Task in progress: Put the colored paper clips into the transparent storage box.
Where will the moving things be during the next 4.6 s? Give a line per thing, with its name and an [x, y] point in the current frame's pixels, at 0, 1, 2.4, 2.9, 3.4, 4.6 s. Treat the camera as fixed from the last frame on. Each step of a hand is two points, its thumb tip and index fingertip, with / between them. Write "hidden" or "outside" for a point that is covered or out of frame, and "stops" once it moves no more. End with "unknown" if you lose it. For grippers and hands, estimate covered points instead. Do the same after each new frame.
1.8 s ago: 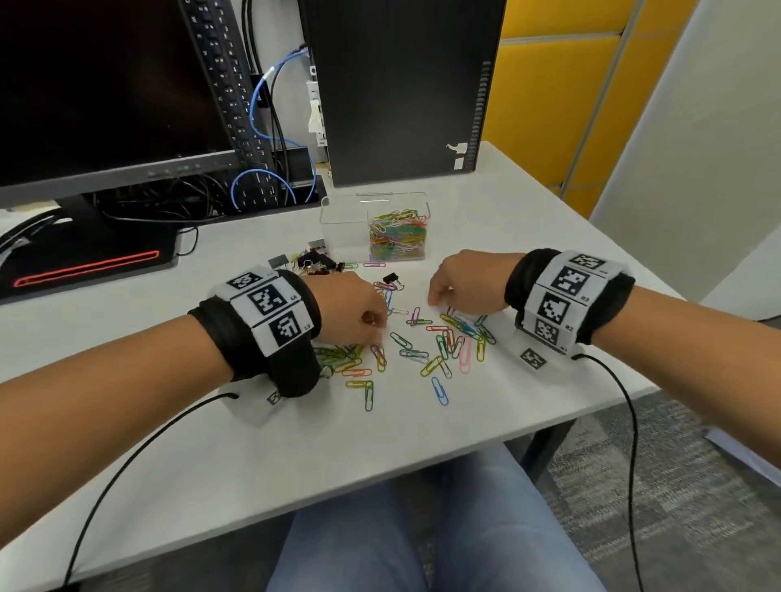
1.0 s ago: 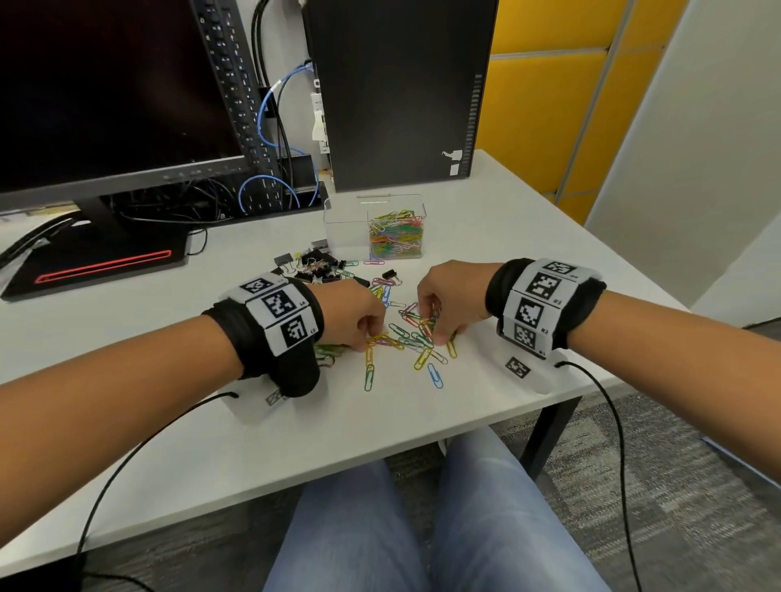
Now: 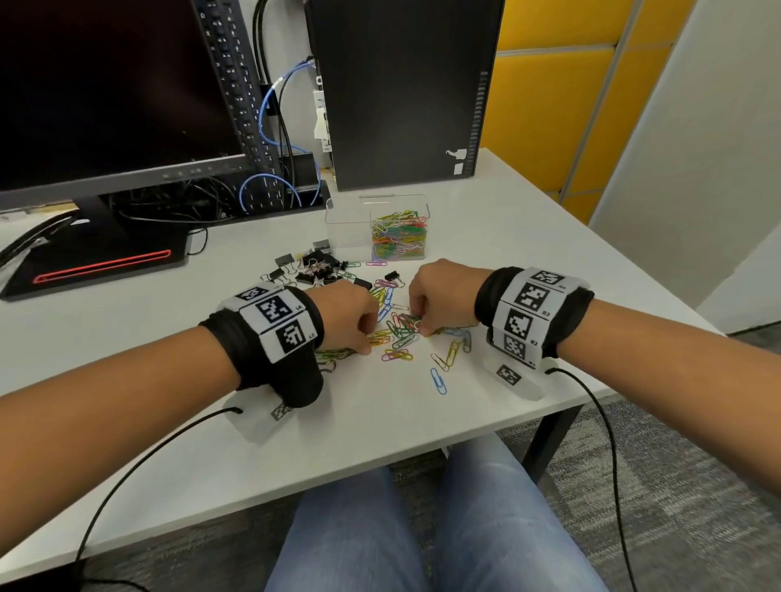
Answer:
bunch of yellow and orange paper clips: [375, 334] [391, 228] [377, 219] [376, 219] hidden hidden
bunch of mixed-color paper clips: [414, 322] [419, 290] [391, 214] [388, 214] hidden hidden
bunch of red and green paper clips: hidden [396, 344] [396, 344] [396, 344] [396, 344] [395, 325]
left hand: [376, 344]/[372, 330] [385, 227]/[386, 226] [369, 211]/[374, 215] [362, 207]/[372, 212] [357, 225]/[368, 211] [383, 329]/[386, 327]
right hand: [416, 328]/[414, 314] [417, 291]/[412, 284] [394, 199]/[390, 207] [401, 198]/[387, 208] [404, 211]/[396, 216] [411, 330]/[396, 306]

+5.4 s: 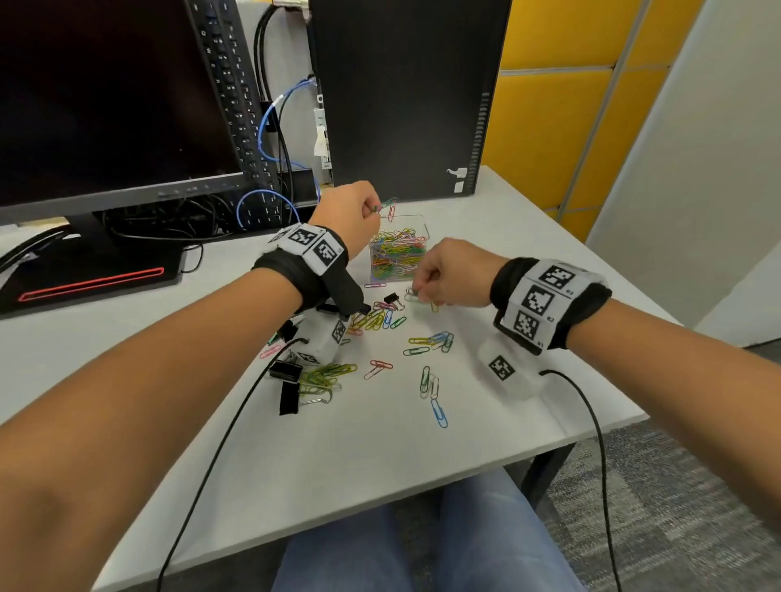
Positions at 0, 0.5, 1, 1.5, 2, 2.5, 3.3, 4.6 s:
bunch of red and green paper clips: [387, 210] [390, 236] hidden hidden hidden hidden hidden hidden
bunch of mixed-color paper clips: [416, 293] [404, 220] hidden hidden hidden hidden hidden hidden
bunch of yellow and pink paper clips: [364, 323] [364, 323] [364, 323] [364, 323] [340, 326] [345, 336] [364, 224] [385, 234]
bunch of mixed-color paper clips: [387, 320] [387, 320] [387, 320] [387, 320] [366, 330] [377, 336] [402, 223] [408, 234]
left hand: [372, 210]/[376, 210] [385, 231]/[383, 234] [368, 266]/[378, 250] [346, 338]/[321, 333] [346, 343]/[339, 312] [347, 338]/[349, 331] [364, 228]/[368, 224] [383, 247]/[384, 234]
right hand: [419, 290]/[416, 294] [409, 209]/[404, 210] [400, 232]/[392, 243] [382, 318]/[380, 322] [370, 335]/[366, 316] [388, 333]/[383, 331] [411, 218]/[405, 220] [423, 232]/[418, 229]

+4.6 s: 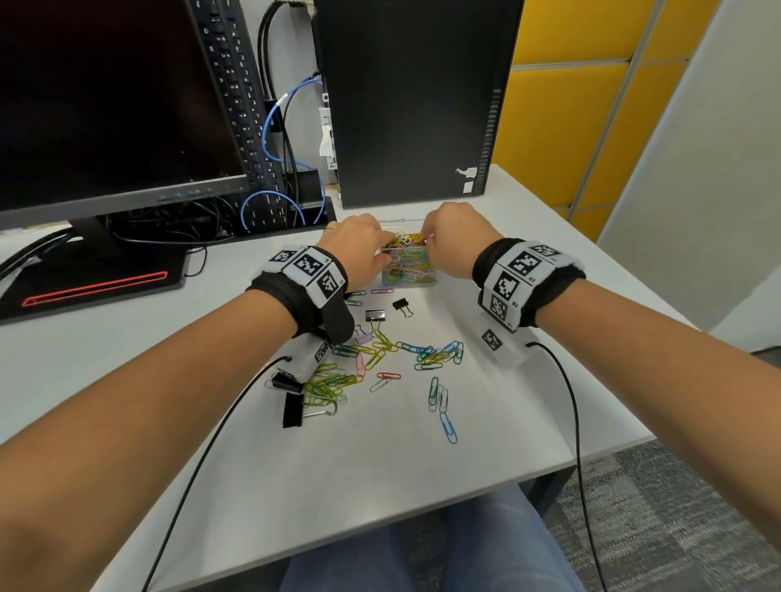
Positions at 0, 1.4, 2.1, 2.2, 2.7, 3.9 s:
bunch of yellow-green paper clips: [332, 382] hidden [355, 365] [356, 360] [400, 240] [386, 242]
bunch of blue and green paper clips: [439, 355] [419, 352] [407, 351] [407, 349] [419, 320] [414, 241]
left hand: [390, 251]/[391, 237] [372, 395]/[345, 350] [355, 369]/[349, 364] [355, 365]/[354, 357] [395, 243]/[394, 234] [353, 226]/[374, 224]
right hand: [432, 235]/[426, 232] [424, 363]/[414, 335] [409, 346]/[411, 339] [409, 345]/[412, 337] [424, 321]/[432, 325] [421, 226]/[412, 234]

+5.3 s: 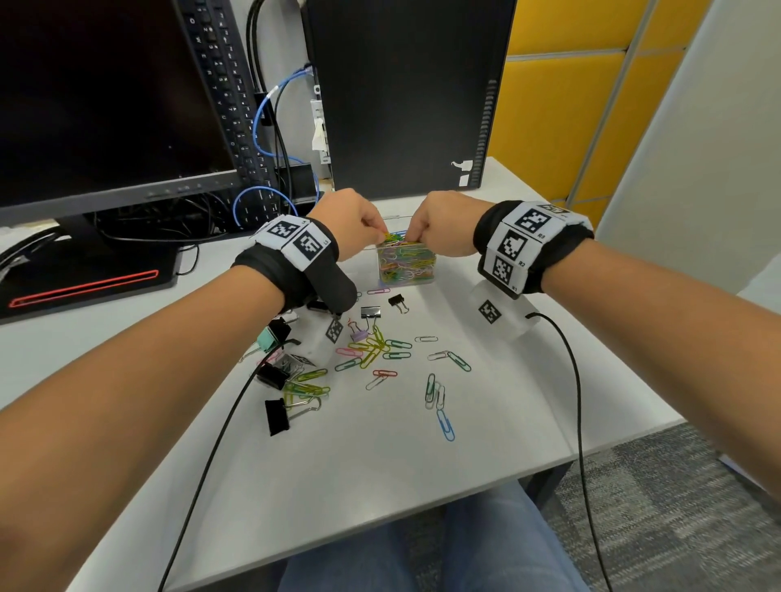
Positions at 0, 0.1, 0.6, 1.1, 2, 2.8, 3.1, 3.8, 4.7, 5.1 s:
bunch of mostly yellow paper clips: [366, 349] [366, 349] [366, 349] [366, 349] [361, 358] [374, 361] [375, 351] [401, 206] hidden hidden
bunch of mixed-color paper clips: [397, 350] [397, 350] [397, 350] [397, 350] [384, 354] [394, 345] [397, 342] [412, 221] [403, 238] hidden
left hand: [383, 227]/[386, 229] [384, 215]/[388, 218] [392, 224]/[399, 229] [385, 244]/[395, 236] [357, 356]/[349, 348] [372, 373]/[363, 367] [370, 359]/[367, 360] [400, 205]/[399, 207] [380, 265]/[385, 251] [374, 347]/[364, 350]
right hand: [418, 232]/[405, 237] [420, 227]/[408, 233] [428, 223]/[415, 233] [423, 235]/[415, 247] [380, 352]/[371, 338] [398, 352]/[392, 345] [405, 339]/[394, 339] [418, 217]/[409, 220] [416, 226]/[413, 239] [410, 350]/[415, 346]

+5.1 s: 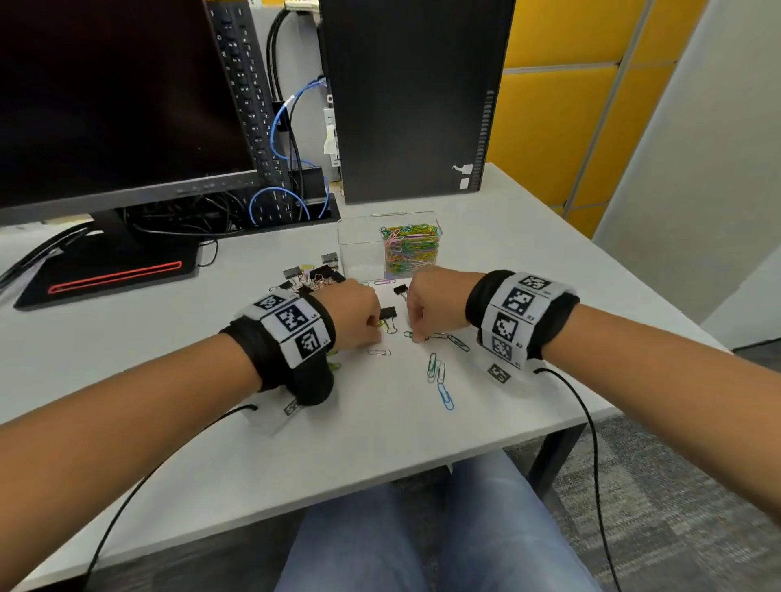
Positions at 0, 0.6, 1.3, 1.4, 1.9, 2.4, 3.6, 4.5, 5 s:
small bunch of yellow and white paper clips: [382, 332] [382, 332] [385, 336] [386, 337] [385, 354] hidden [394, 232] hidden hidden
small bunch of green paper clips: [437, 337] [444, 335] [444, 337] [444, 337] [437, 340] [436, 317] [410, 228] hidden hidden
left hand: [381, 329]/[372, 332] [378, 324]/[374, 325] [380, 328]/[377, 331] [382, 334]/[382, 332] [384, 348]/[380, 346] [397, 237]/[394, 240] [387, 221]/[397, 224] [346, 302]/[349, 301] [348, 308]/[343, 309]
right hand: [413, 332]/[418, 329] [435, 322]/[432, 326] [452, 327]/[461, 335] [448, 324]/[450, 332] [427, 335]/[429, 335] [433, 302]/[435, 309] [421, 210]/[412, 221] [434, 325]/[424, 327] [437, 367]/[431, 361]

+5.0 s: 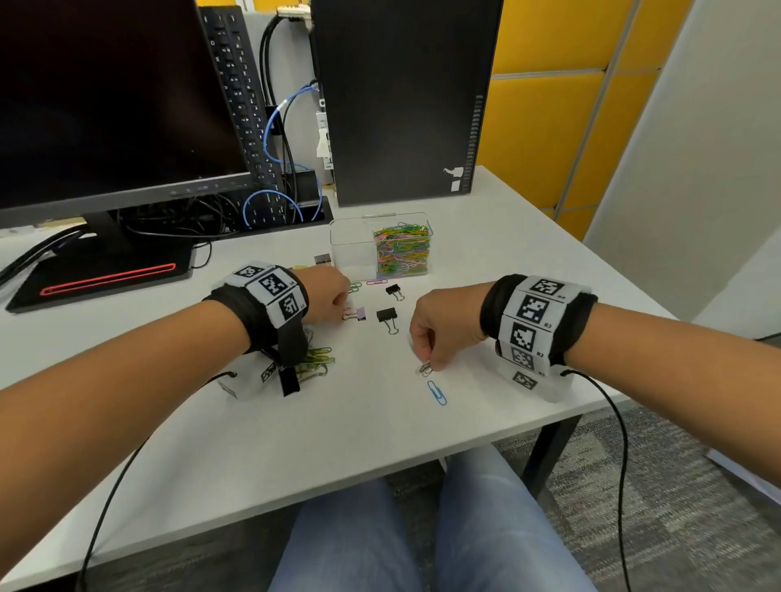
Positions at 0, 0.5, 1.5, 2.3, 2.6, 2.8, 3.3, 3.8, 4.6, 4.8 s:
white paper clip: [442, 361] [442, 361] [442, 361] [454, 371] hidden hidden hidden hidden hidden hidden
small bunch of green and white paper clips: [426, 367] [415, 354] hidden hidden hidden hidden hidden hidden hidden hidden
small bunch of yellow-green paper clips: [318, 354] [317, 354] [390, 206] hidden hidden hidden hidden hidden hidden hidden
small bunch of yellow-green paper clips: hidden hidden [313, 365] [313, 365] [313, 365] [319, 364] [317, 362] [333, 312] [403, 215] [408, 225]
left hand: [340, 307]/[336, 309] [325, 339]/[326, 340] [383, 205]/[384, 207] [392, 254]/[389, 256] [334, 336]/[333, 338] [317, 358]/[325, 355] [307, 360]/[311, 355] [329, 313]/[333, 311] [399, 208]/[403, 205] [404, 215]/[405, 223]
right hand: [428, 363]/[422, 358] [427, 350]/[421, 347] [425, 235]/[422, 247] [450, 366]/[452, 366] [442, 394]/[422, 387] [434, 390]/[425, 386] [418, 367]/[412, 366] [396, 218]/[385, 225] [426, 220]/[418, 225] [422, 227]/[420, 229]

